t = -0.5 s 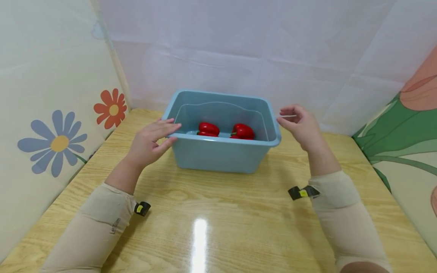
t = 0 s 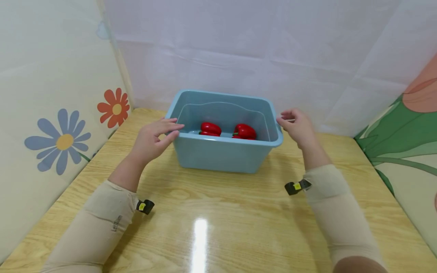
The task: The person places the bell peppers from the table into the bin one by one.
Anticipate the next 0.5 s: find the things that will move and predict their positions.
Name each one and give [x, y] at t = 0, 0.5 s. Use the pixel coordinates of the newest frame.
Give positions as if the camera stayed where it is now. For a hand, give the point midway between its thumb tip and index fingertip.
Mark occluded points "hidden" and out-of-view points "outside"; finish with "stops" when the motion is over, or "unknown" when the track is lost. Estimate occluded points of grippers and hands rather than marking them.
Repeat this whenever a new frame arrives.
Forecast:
left hand: [174, 130] [169, 107]

